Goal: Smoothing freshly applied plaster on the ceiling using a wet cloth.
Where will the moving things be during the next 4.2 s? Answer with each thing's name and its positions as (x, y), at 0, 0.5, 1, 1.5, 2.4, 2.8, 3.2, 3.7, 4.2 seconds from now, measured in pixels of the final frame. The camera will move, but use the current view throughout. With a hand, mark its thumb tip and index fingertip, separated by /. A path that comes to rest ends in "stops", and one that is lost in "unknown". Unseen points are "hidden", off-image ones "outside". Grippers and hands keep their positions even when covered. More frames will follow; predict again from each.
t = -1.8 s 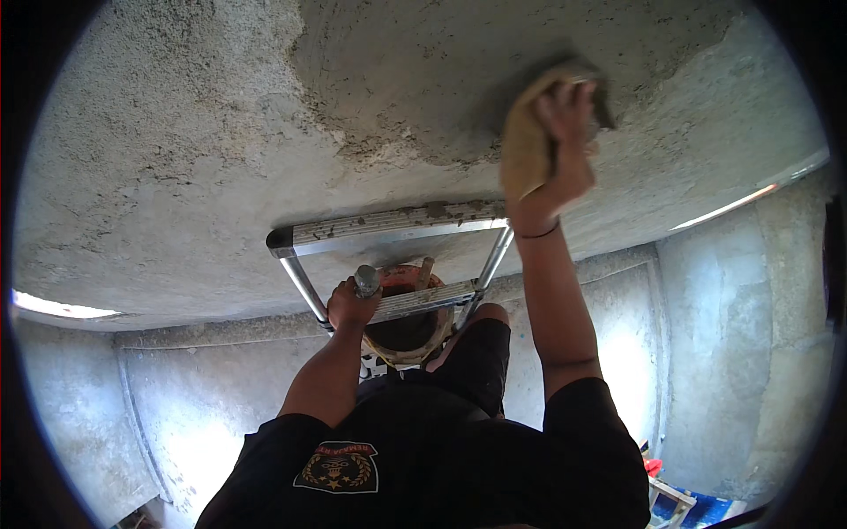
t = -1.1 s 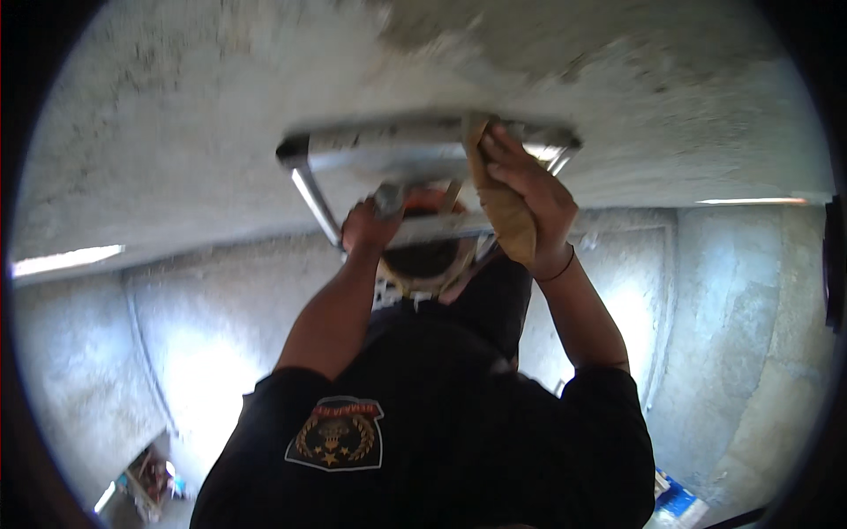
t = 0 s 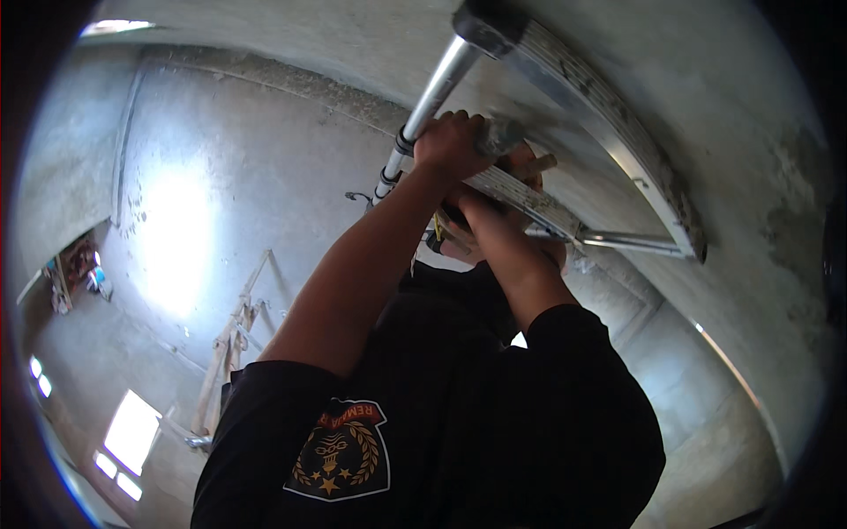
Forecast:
brown plaster-stained cloth: hidden hidden (465, 227) (526, 239) (746, 343) (779, 267) (790, 368) (788, 345) (783, 327)
small grey plastic bottle: (498, 136) (502, 134) (498, 130) (490, 131) (479, 122) stops
right hand: (433, 168)/(436, 158) (443, 171)/(444, 161) (469, 227)/(473, 213) (549, 241)/(541, 222) (739, 344)/(754, 332) (770, 249)/(793, 244) (798, 321)/(817, 345) (797, 302)/(814, 312) (781, 307)/(807, 301)

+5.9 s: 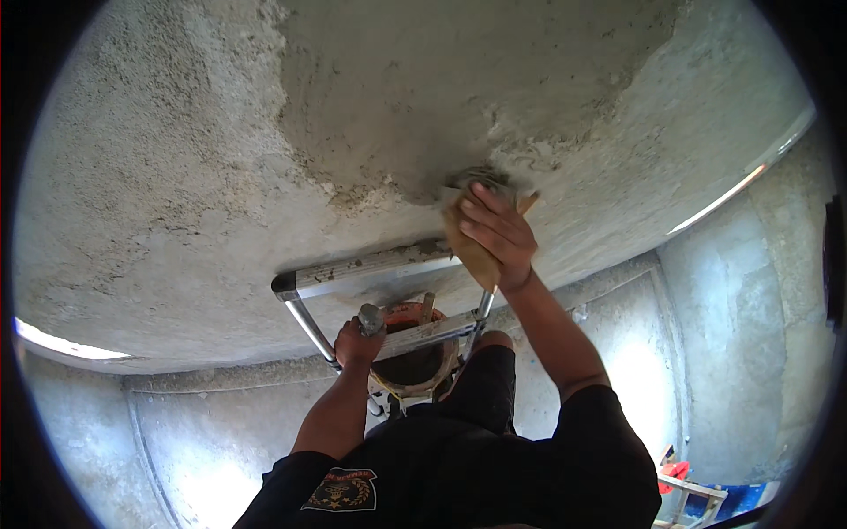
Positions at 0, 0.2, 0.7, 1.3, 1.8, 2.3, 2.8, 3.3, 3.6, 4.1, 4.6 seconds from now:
brown plaster-stained cloth: (476, 225) (583, 194) (543, 219) (575, 188) (498, 234) (499, 288) (465, 325) (453, 328) stops
right hand: (468, 238)/(464, 218) (559, 189)/(565, 161) (532, 216)/(543, 187) (570, 184)/(577, 159) (503, 239)/(488, 213) (517, 276)/(503, 259) (467, 319)/(459, 311) (455, 317)/(449, 315) (456, 317)/(450, 316) (455, 317)/(449, 313) (450, 319)/(442, 317)

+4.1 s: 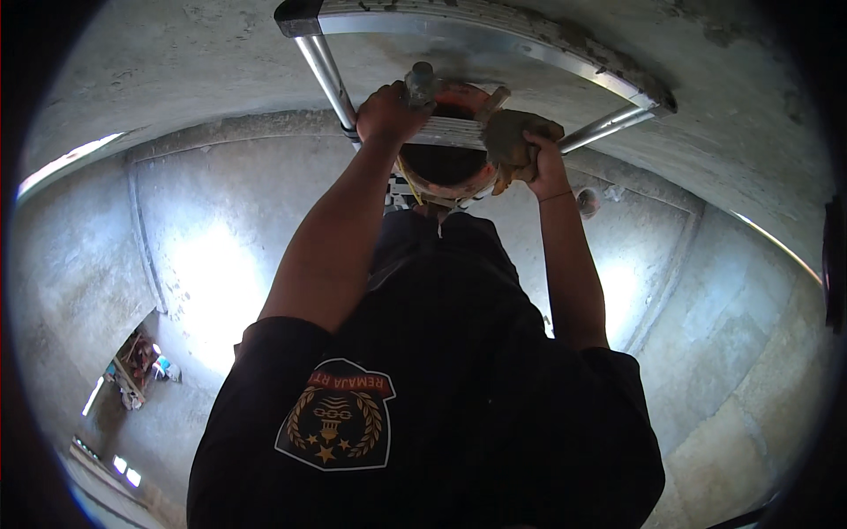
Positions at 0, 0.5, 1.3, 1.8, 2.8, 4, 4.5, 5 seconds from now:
brown plaster-stained cloth: (513, 145) (507, 145) (505, 152) hidden outside outside hidden (780, 154)
small grey plastic bottle: (420, 86) (410, 90) (401, 94) (412, 88) (421, 81) (424, 81) (420, 79) (415, 86)
right hand: (523, 131)/(516, 123) (516, 132)/(506, 124) (513, 148)/(505, 137) unknown

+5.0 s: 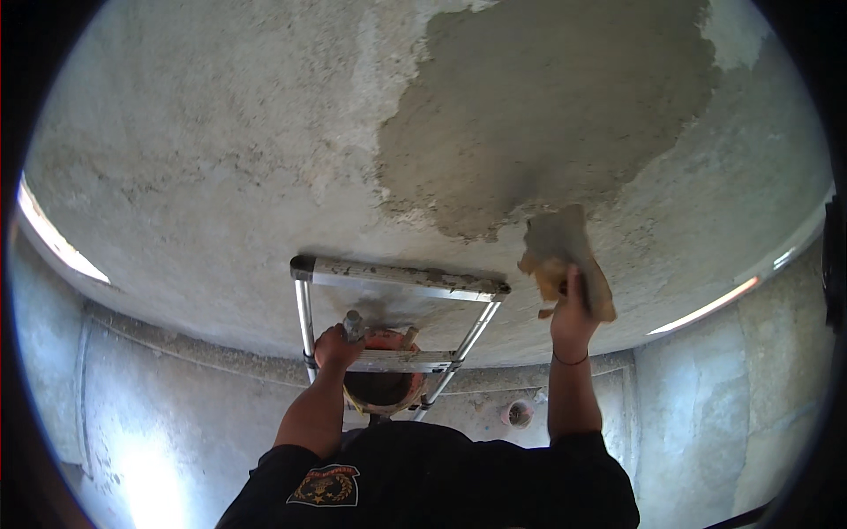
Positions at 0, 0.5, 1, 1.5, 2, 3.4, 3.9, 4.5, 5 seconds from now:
brown plaster-stained cloth: (561, 259) (683, 253) (591, 188) (625, 140) (653, 84) (517, 112) (567, 75) (608, 36) (545, 71)
right hand: (567, 271)/(569, 250) (664, 234)/(680, 225) (593, 182)/(592, 152) (636, 134)/(634, 110) (632, 81)/(636, 53) (526, 103)/(523, 78) (561, 68)/(557, 37) (592, 42)/(586, 12) (534, 83)/(527, 60)

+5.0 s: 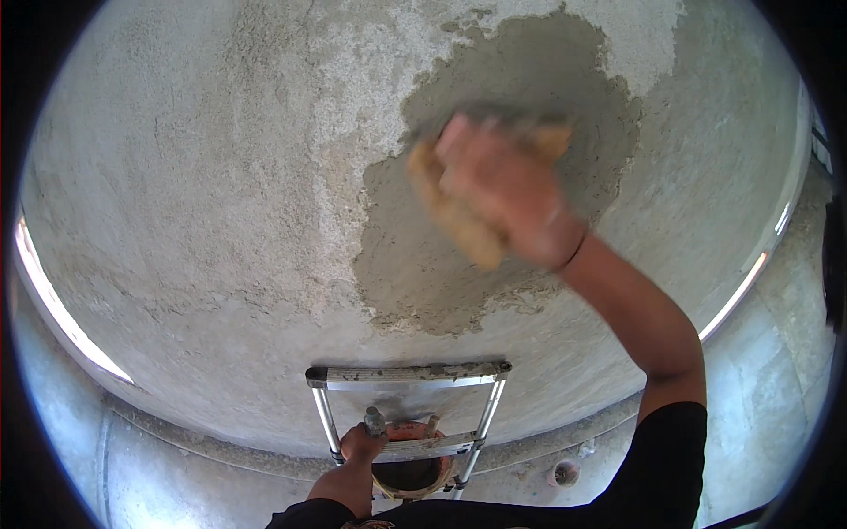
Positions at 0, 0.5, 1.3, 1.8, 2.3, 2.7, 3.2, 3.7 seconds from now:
brown plaster-stained cloth: (476, 183) (467, 221) (496, 187) (468, 231) (456, 268) (453, 281) (455, 292) (450, 310)
right hand: (471, 195)/(458, 179) (466, 218)/(454, 199) (472, 207)/(468, 188) (465, 237)/(458, 229) (449, 280)/(444, 269) (443, 292)/(441, 284) (446, 305)/(445, 296) (439, 323)/(443, 318)

